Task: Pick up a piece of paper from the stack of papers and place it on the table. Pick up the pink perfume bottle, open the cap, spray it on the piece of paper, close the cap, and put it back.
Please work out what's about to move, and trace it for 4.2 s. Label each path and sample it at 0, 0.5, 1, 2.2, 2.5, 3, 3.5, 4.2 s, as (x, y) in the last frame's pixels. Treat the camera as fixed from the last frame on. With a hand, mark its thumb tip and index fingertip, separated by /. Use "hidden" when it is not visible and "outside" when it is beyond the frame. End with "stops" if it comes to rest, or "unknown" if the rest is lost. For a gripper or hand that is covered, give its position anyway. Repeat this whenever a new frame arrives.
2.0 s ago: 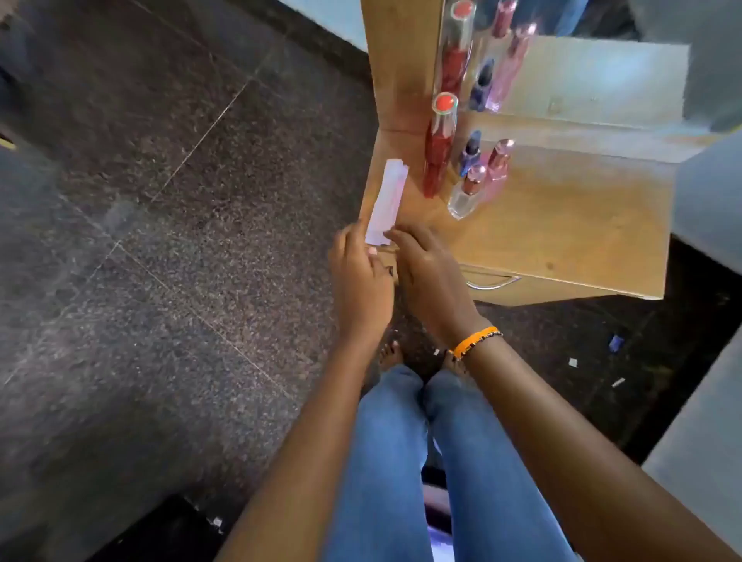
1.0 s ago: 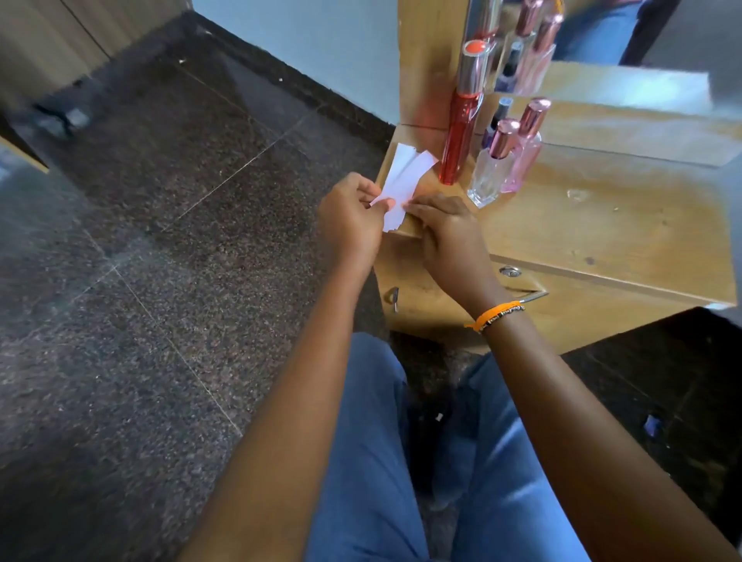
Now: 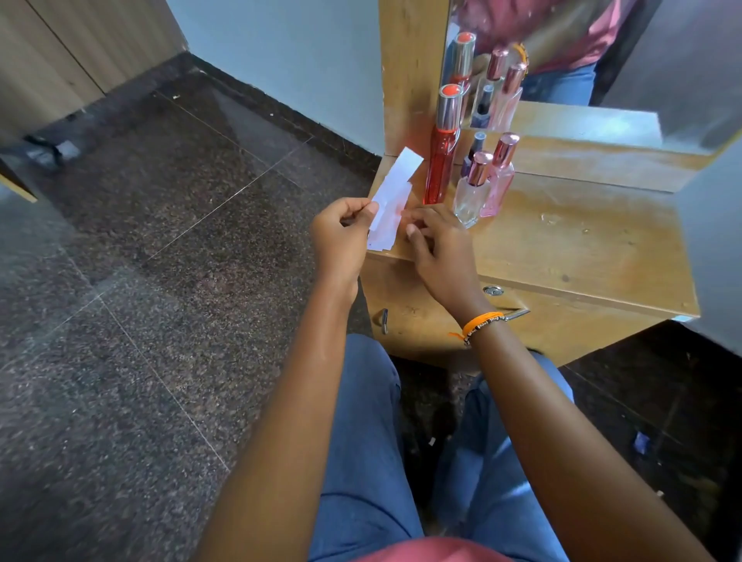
white paper strip: (393, 183) (488, 223) (527, 239) (525, 252) stops
pink perfume bottle: (497, 185) (497, 185) (497, 185) (504, 177) (538, 201) (536, 233) (526, 244) (573, 242)
rose-gold cap of the pink bottle: (506, 149) (506, 149) (506, 149) (512, 146) (561, 164) (563, 193) (612, 229) hidden
left hand: (372, 206)/(376, 205) (460, 240)/(464, 239) (493, 248)/(502, 252) (470, 206)/(482, 205) (508, 210)/(514, 191) (536, 221)/(539, 200) (528, 231)/(528, 212) (576, 222)/(576, 206)
right hand: (414, 226)/(403, 218) (475, 231)/(477, 239) (537, 243)/(524, 236) (493, 189)/(502, 183) (530, 218)/(533, 204) (550, 194)/(572, 172) (617, 235)/(607, 216) (556, 255)/(575, 210)

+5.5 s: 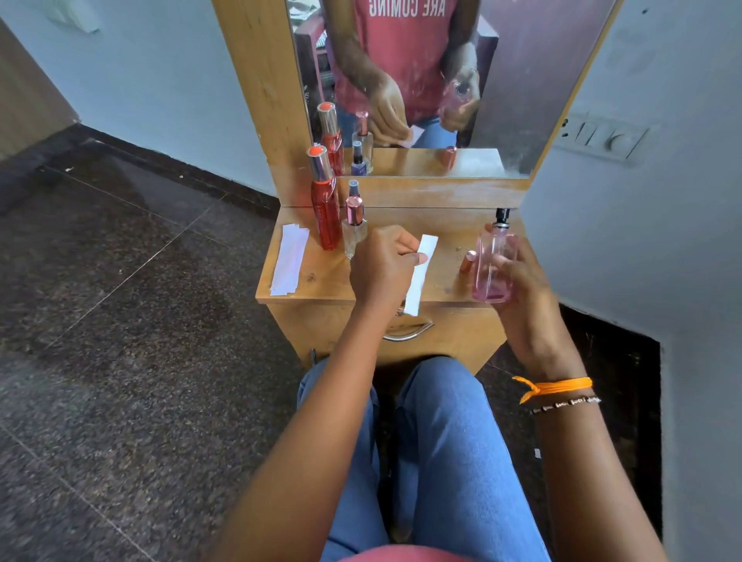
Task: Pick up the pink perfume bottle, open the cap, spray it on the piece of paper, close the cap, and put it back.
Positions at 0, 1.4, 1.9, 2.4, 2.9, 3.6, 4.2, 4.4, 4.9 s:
pink perfume bottle: (494, 264) (454, 280) (470, 282) (472, 278) (471, 270) (445, 266) (452, 268) stops
rose-gold cap of the pink bottle: (468, 262) hidden hidden hidden hidden (498, 214) (469, 226) stops
left hand: (424, 253)/(418, 248) (425, 264)/(427, 254) (418, 257)/(416, 244) (408, 250)/(410, 236) (464, 272)/(470, 253) (442, 270)/(447, 249) (447, 272)/(459, 249) (446, 268)/(460, 245) (451, 269)/(454, 249)
right hand: (489, 260)/(480, 237) (453, 285)/(445, 240) (462, 279)/(461, 231) (462, 285)/(464, 235) (472, 246)/(481, 220) (488, 221)/(494, 201) (448, 233)/(464, 217) (462, 234)/(461, 199) (453, 264)/(449, 233)

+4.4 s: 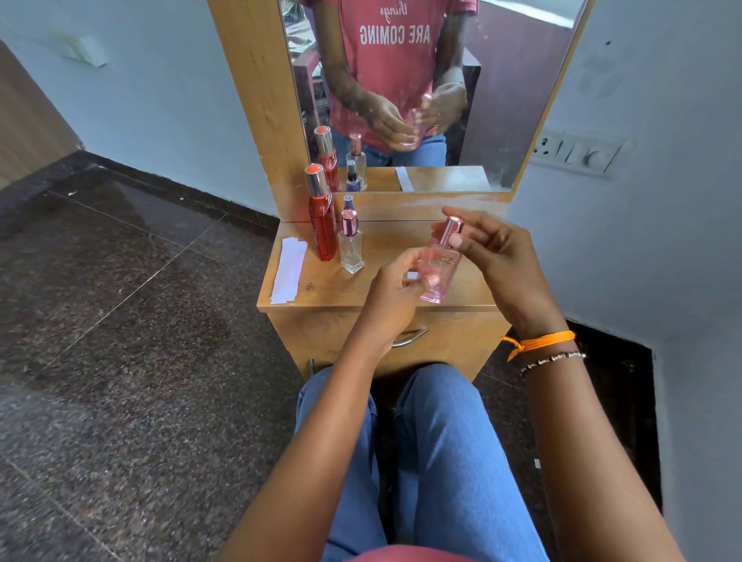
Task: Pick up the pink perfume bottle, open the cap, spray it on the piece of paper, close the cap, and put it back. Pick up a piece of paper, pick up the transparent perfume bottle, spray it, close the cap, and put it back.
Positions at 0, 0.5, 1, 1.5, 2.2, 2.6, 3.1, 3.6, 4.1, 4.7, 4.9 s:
white paper strip: hidden hidden hidden hidden hidden (265, 263) (258, 260) (259, 252) (285, 279) (324, 282) (353, 275)
pink perfume bottle: (439, 270) (441, 270) (425, 228) (411, 229) stops
rose-gold cap of the pink bottle: (451, 231) (451, 231) (435, 200) (414, 204) stops
transparent perfume bottle: (350, 248) (350, 248) (350, 248) (350, 248) (350, 248) (350, 248) (350, 248) (350, 248) (350, 248) (366, 246) (398, 252)
rose-gold cap of the transparent bottle: (349, 222) (349, 222) (349, 222) (349, 222) (349, 222) (349, 222) (349, 222) (349, 222) (349, 222) (370, 220) (405, 225)
left hand: (435, 273)/(447, 250) (440, 273)/(442, 255) (426, 296)/(414, 268) (421, 291)/(408, 265) (293, 299)/(301, 280) (273, 289)/(275, 274) (276, 286)/(277, 271) (279, 296)/(277, 271) (317, 269)/(330, 273) (344, 282)/(334, 267) (367, 277)/(356, 259)
right hand: (448, 240)/(446, 209) (441, 268)/(437, 240) (432, 231)/(428, 208) (418, 234)/(410, 213) (331, 276)/(327, 278) (290, 265)/(295, 261) (287, 269)/(292, 265) (296, 257)/(295, 264) (330, 289)/(334, 299) (364, 249)/(378, 222) (392, 258)/(412, 226)

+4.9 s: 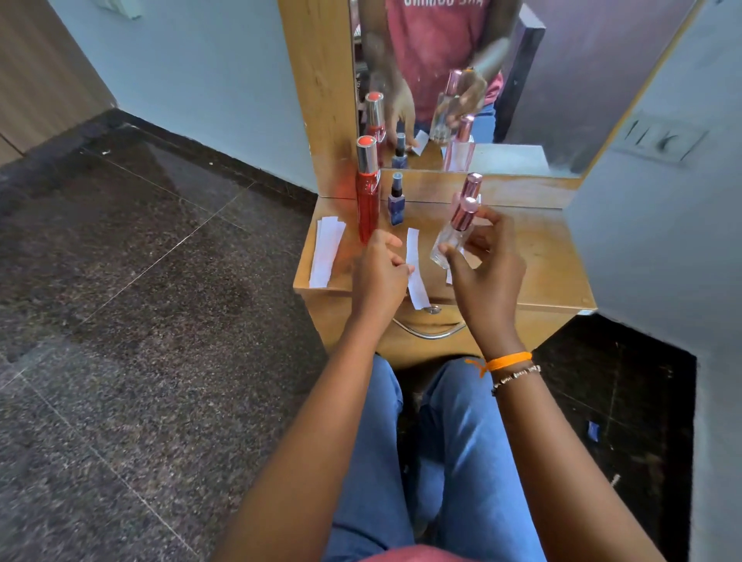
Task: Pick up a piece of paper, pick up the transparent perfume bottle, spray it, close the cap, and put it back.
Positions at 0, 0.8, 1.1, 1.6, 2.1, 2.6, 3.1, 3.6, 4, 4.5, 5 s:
white paper strip: (415, 269) (444, 296) (444, 296) (444, 296) (444, 296) (429, 269) (433, 292) (430, 307) (437, 302) (446, 312) (442, 311)
transparent perfume bottle: (452, 241) (434, 271) (444, 272) (452, 280) (460, 262) (475, 269) (485, 271) (489, 278) (486, 272) (470, 279) (471, 280)
rose-gold cap of the transparent bottle: (465, 212) (452, 236) (468, 222) (505, 265) (513, 264) stops
left hand: (411, 264)/(401, 244) (447, 255)/(443, 240) (452, 257)/(459, 244) (461, 270)/(455, 260) (467, 252)/(467, 238) (419, 254)/(405, 232) (418, 254)/(415, 249) (420, 263)/(427, 250) (435, 265)/(436, 239) (447, 276)/(447, 249) (446, 274)/(444, 247)
right hand: (444, 246)/(471, 213) (461, 236)/(476, 209) (463, 226)/(465, 192) (507, 274)/(504, 259) (449, 290)/(459, 246) (462, 281)/(473, 254) (478, 265)/(467, 255) (492, 267)/(473, 227) (473, 282)/(477, 231) (450, 291)/(458, 237) (450, 293)/(456, 239)

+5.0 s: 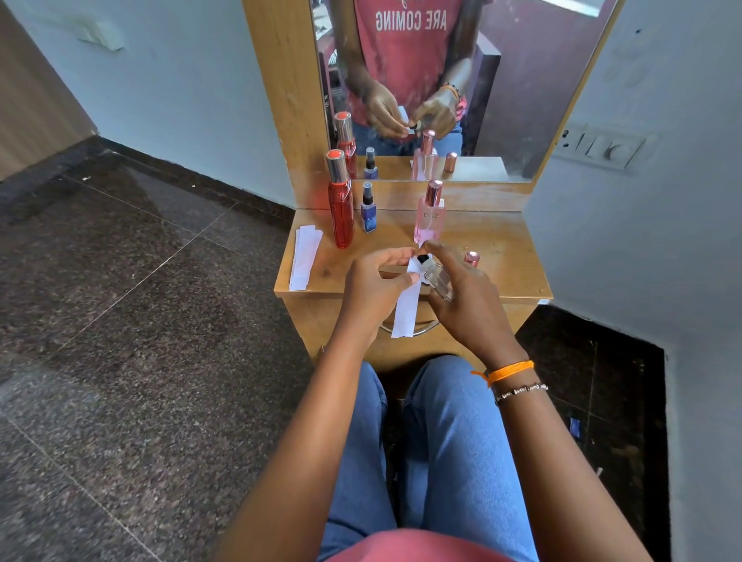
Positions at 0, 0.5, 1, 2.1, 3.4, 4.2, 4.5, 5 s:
white paper strip: (407, 299) (404, 296) (400, 265) (390, 257) stops
transparent perfume bottle: (437, 276) (442, 269) (461, 263) (448, 265) (422, 268) (407, 265) (406, 254) (396, 222)
rose-gold cap of the transparent bottle: (471, 260) (471, 260) hidden hidden (438, 233) (422, 232) (421, 222) (398, 198)
left hand: (414, 271)/(412, 247) (408, 269)/(406, 246) (398, 249)/(396, 231) (446, 286)/(446, 245) (419, 283)/(418, 255) (403, 276)/(409, 250) (398, 264)/(396, 232) (382, 277)/(392, 264)
right hand: (419, 289)/(422, 238) (429, 285)/(426, 234) (451, 278)/(447, 225) (445, 250)/(457, 219) (436, 197)/(443, 207) (425, 248)/(396, 230) (417, 236)/(395, 218) (402, 214)/(401, 191)

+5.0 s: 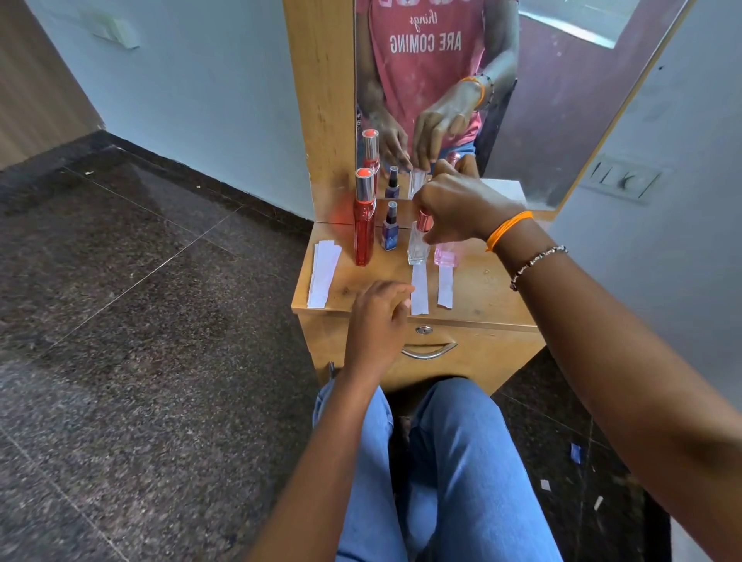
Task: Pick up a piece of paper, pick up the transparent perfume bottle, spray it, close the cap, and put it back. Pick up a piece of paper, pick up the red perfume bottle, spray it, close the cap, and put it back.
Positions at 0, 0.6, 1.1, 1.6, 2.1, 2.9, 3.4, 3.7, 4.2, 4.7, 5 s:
white paper strip: hidden hidden (322, 268) (320, 266) (334, 261) (481, 292) stops
red perfume bottle: (364, 220) (364, 220) (364, 220) (364, 220) (364, 220) (364, 220) (364, 220) (360, 216) (377, 254) (427, 289) (448, 302)
left hand: (404, 300)/(415, 286) (404, 298)/(418, 286) (316, 293)/(314, 268) (313, 302)/(314, 267) (317, 295)/(306, 264) (430, 302)/(431, 279) (370, 276)/(377, 251) (345, 275)/(355, 249) (379, 266)/(356, 227) (464, 322)/(421, 264) (474, 343)/(441, 286)
right hand: (427, 236)/(427, 212) (423, 238)/(426, 211) (351, 272)/(345, 272) (321, 263)/(338, 268) (343, 266)/(350, 275) (481, 289)/(489, 292) (393, 230)/(381, 203) (342, 213)/(366, 163) (374, 235)/(376, 189) (438, 202)/(459, 223) (461, 194)/(486, 215)

